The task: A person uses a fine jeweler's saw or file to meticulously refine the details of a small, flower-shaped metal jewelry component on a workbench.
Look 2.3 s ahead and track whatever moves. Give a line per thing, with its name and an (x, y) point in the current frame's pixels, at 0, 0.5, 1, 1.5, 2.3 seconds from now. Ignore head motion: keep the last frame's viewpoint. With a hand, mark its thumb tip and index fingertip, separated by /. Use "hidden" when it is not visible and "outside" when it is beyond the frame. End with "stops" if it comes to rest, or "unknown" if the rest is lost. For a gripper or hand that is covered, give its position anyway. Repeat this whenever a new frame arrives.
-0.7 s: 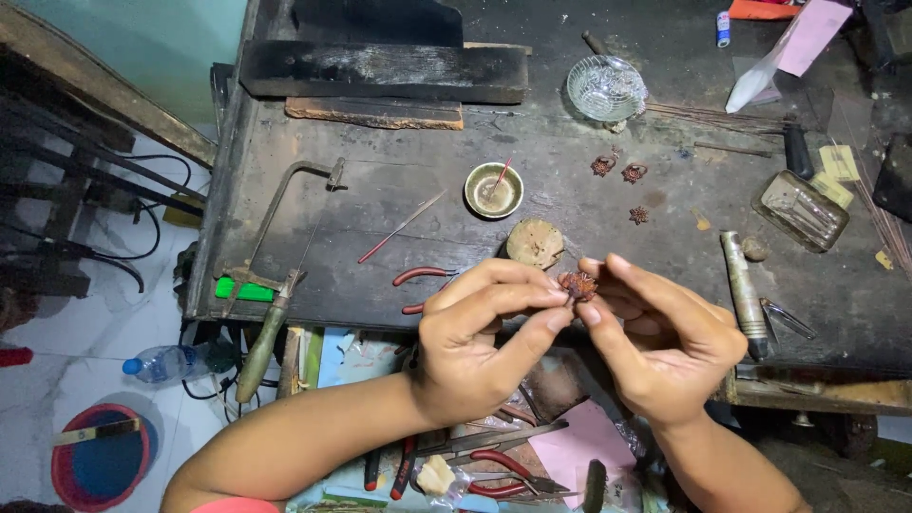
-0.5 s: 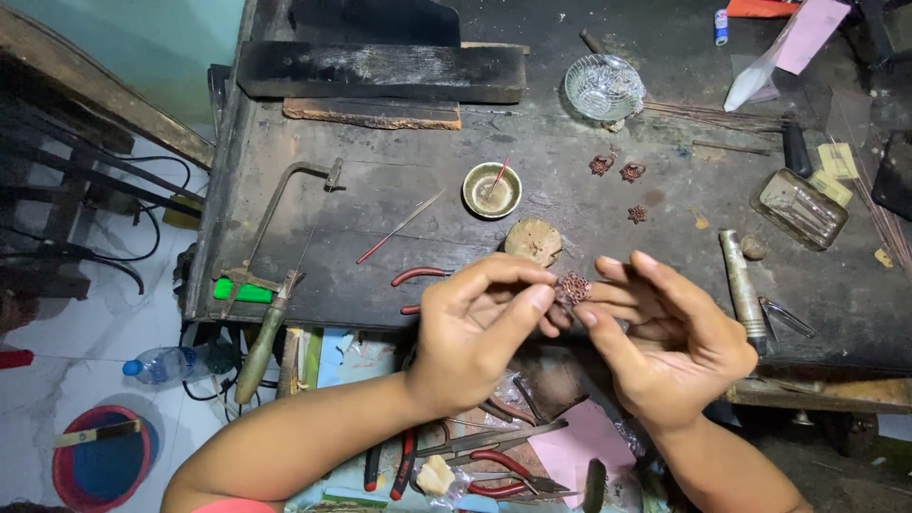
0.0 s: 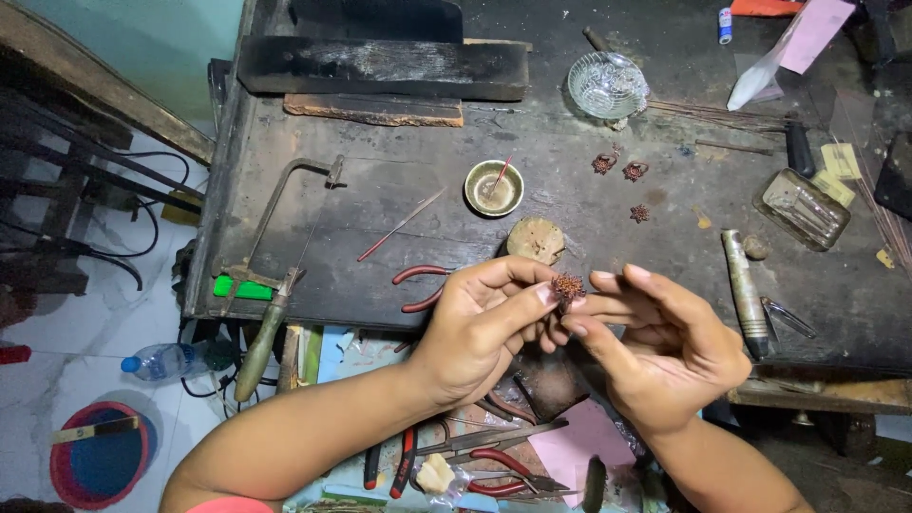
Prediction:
copper filigree flower ornament: (566, 289) (576, 295) (578, 322) (576, 330) (571, 328)
left hand: (550, 296)/(557, 286) (550, 299)/(554, 288) (550, 317)/(556, 311) (548, 324)/(556, 318) (545, 313)/(554, 315)
right hand: (580, 317)/(637, 272) (592, 304)/(596, 300) (601, 319)/(607, 312) (591, 331)/(601, 320) (591, 325)/(596, 317)

